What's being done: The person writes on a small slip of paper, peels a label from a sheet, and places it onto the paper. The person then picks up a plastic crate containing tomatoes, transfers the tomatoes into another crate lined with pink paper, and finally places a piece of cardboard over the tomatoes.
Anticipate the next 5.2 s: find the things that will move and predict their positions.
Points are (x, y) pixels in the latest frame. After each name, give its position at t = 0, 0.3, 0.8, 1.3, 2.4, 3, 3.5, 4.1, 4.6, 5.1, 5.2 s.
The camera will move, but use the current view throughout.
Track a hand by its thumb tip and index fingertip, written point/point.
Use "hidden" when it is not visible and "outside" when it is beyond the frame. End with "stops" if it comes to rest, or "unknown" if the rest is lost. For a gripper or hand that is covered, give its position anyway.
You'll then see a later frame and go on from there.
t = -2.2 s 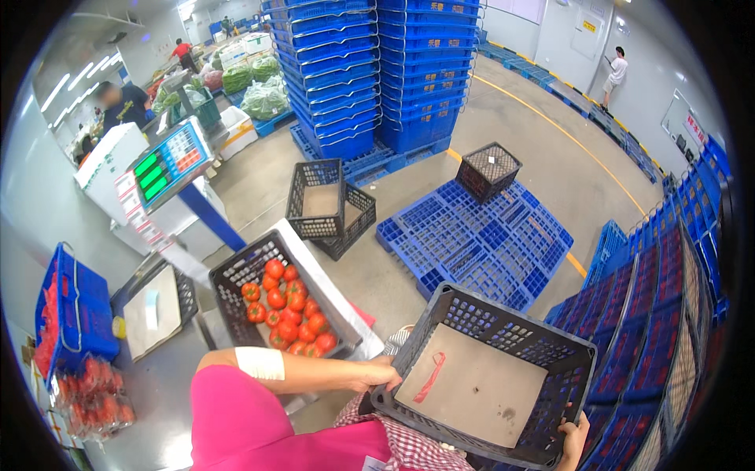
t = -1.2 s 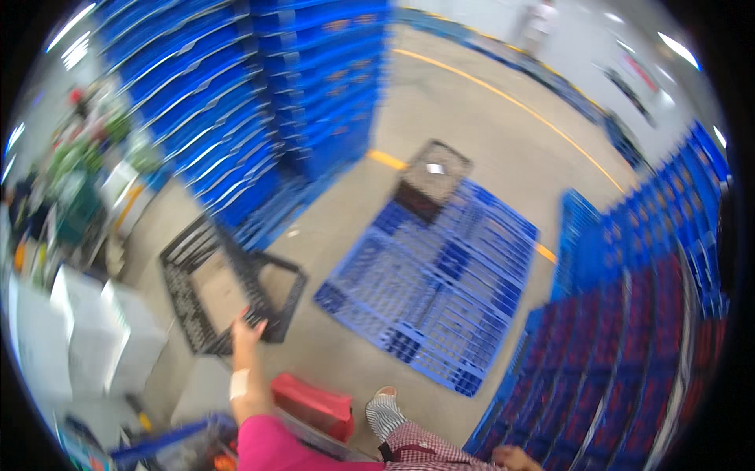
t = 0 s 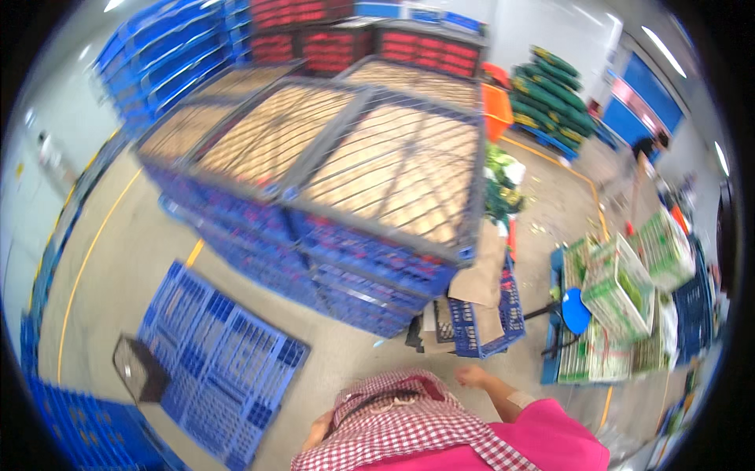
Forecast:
left hand: (340, 425)/(337, 415) (301, 415)/(302, 415) (425, 387)/(423, 389) (477, 351)/(473, 353) (531, 323)/(529, 325) (536, 256)/(536, 258) (518, 234)/(516, 237) (520, 270)/(520, 273) (520, 241)/(521, 242) (547, 240)/(548, 239) (543, 218)/(545, 218)
right hand: (457, 377)/(457, 378) (479, 439)/(475, 440) (534, 435)/(533, 432) (577, 376)/(574, 375) (583, 260)/(580, 261) (581, 241)/(580, 243) (558, 203)/(557, 205) (561, 197)/(560, 199) (558, 193)/(559, 196) (514, 153)/(514, 155) (510, 152)/(511, 154)

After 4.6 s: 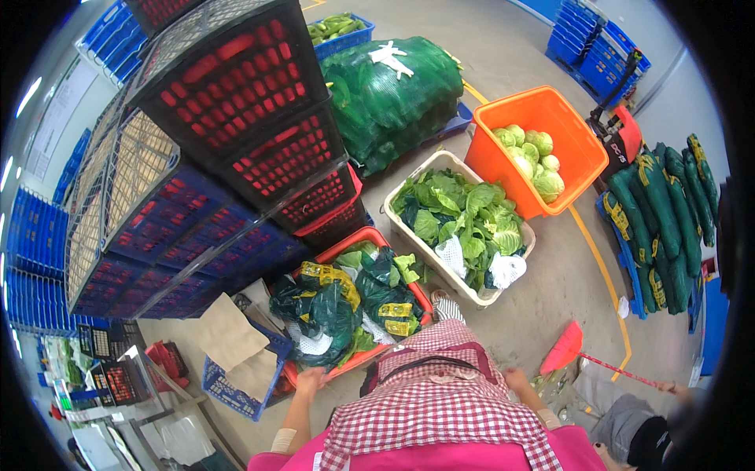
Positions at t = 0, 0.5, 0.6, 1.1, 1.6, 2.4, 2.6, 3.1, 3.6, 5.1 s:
black tomato crate with lattice lid: (230, 80) (230, 80) (230, 80) (230, 80) (230, 80) (230, 70) (224, 69) (216, 71) (212, 63) (216, 46)
left hand: (318, 368)/(325, 371) (343, 406)/(352, 406) (356, 387)/(365, 389) (331, 405)/(330, 403) (143, 178)/(133, 180) (133, 115)/(140, 114) (139, 118)/(150, 113) (128, 123)/(133, 123) (117, 132)/(123, 130) (225, 185)/(224, 183)
right hand: (499, 371)/(498, 374) (506, 256)/(505, 258) (506, 248)/(505, 252) (466, 250)/(464, 251) outside outside outside outside/(255, 0) (423, 160)/(427, 165) (319, 135)/(315, 135)

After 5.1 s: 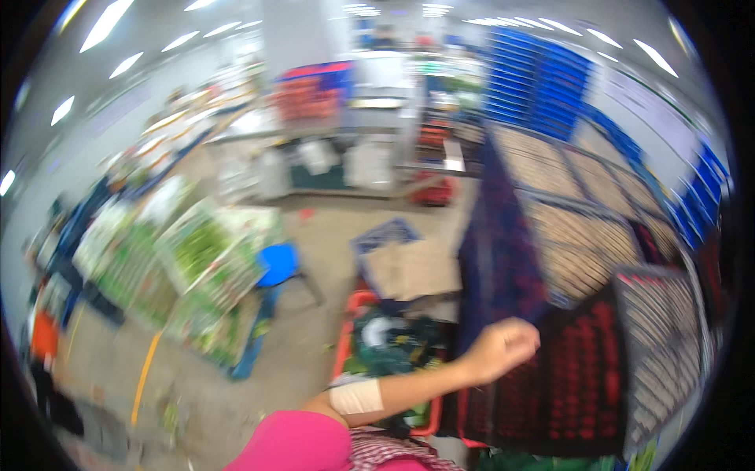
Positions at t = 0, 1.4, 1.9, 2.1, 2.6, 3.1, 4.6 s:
left hand: (510, 348)/(513, 345) (273, 457)/(278, 464) (278, 452)/(282, 460) (275, 450)/(281, 456) (278, 465)/(284, 468) (282, 455)/(286, 457) (267, 448)/(274, 455)

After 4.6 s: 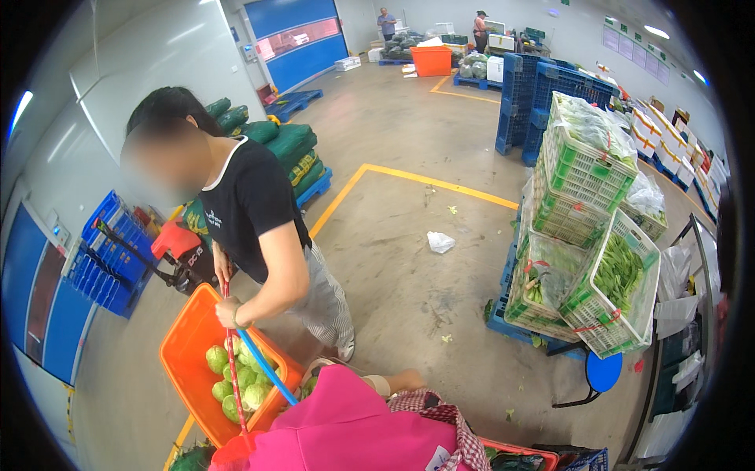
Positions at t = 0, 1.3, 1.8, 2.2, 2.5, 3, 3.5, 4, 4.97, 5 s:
left hand: (424, 389)/(414, 389) (414, 387)/(412, 384) (476, 369)/(471, 367) (539, 403)/(537, 401) outside (521, 454)/(520, 453) (497, 459)/(496, 456) (488, 428)/(487, 423) (466, 386)/(462, 384) (467, 389)/(463, 387)

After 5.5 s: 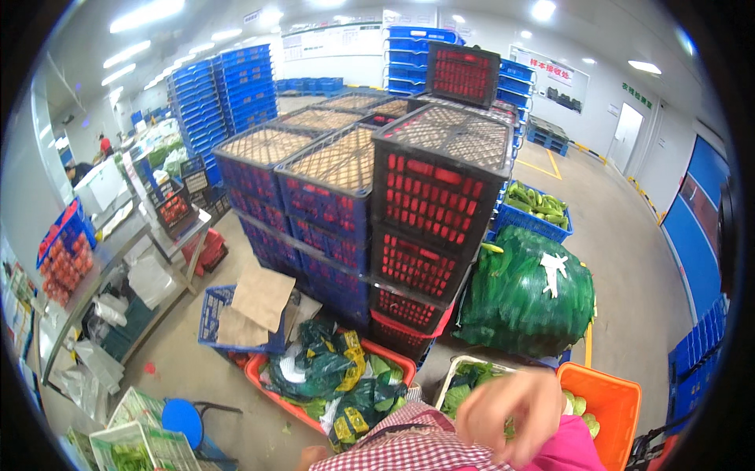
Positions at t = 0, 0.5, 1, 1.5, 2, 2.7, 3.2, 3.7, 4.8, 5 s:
black tomato crate with lattice lid: (441, 167) (441, 167) (441, 167) (447, 161) (442, 170) (439, 190) (453, 170) (447, 163) (446, 170) (443, 169)
left hand: (325, 447)/(328, 447) (305, 334)/(308, 335) (390, 143)/(380, 125) (404, 144)/(392, 137) (403, 146)/(394, 139) (389, 154)/(376, 142) (447, 166)/(458, 185) (449, 160)/(455, 182) (436, 194)/(444, 204) (431, 206)/(440, 214)
right hand: (508, 451)/(504, 447) (527, 139)/(524, 136) (503, 124)/(506, 119) (530, 136)/(529, 137) (492, 124)/(498, 126) (456, 116)/(472, 122) (455, 113)/(469, 113) (449, 109)/(465, 112) (450, 66)/(472, 65) (453, 55)/(481, 57)

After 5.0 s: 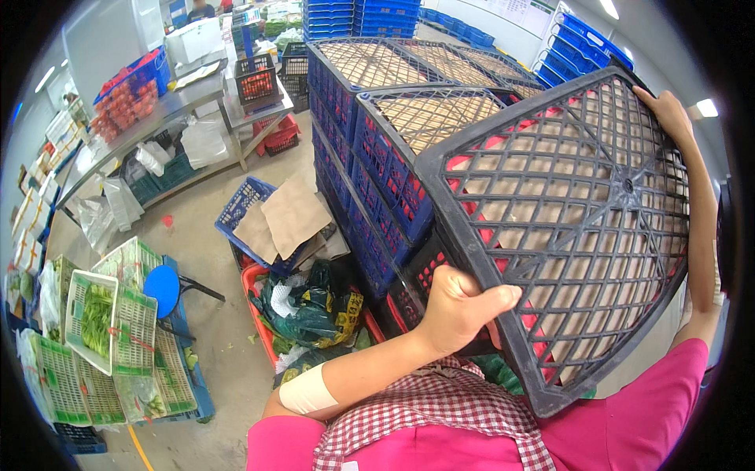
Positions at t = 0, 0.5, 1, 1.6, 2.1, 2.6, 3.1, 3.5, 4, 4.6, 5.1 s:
black tomato crate with lattice lid: (560, 230) (580, 245) (585, 250) (582, 305) (558, 355) (414, 439) (297, 426) (250, 409) (218, 333) (210, 197) (187, 153)
left hand: (514, 287)/(517, 303) (494, 298)/(470, 302) (455, 308)/(475, 310) (443, 329)/(460, 317) (399, 303)/(449, 302) (321, 354)/(358, 362) (244, 375)/(263, 388) (187, 355)/(206, 365) (164, 299)/(180, 308) (181, 181)/(191, 196) (166, 144)/(172, 155)
right hand: (636, 87)/(662, 114) (674, 99)/(694, 133) unknown

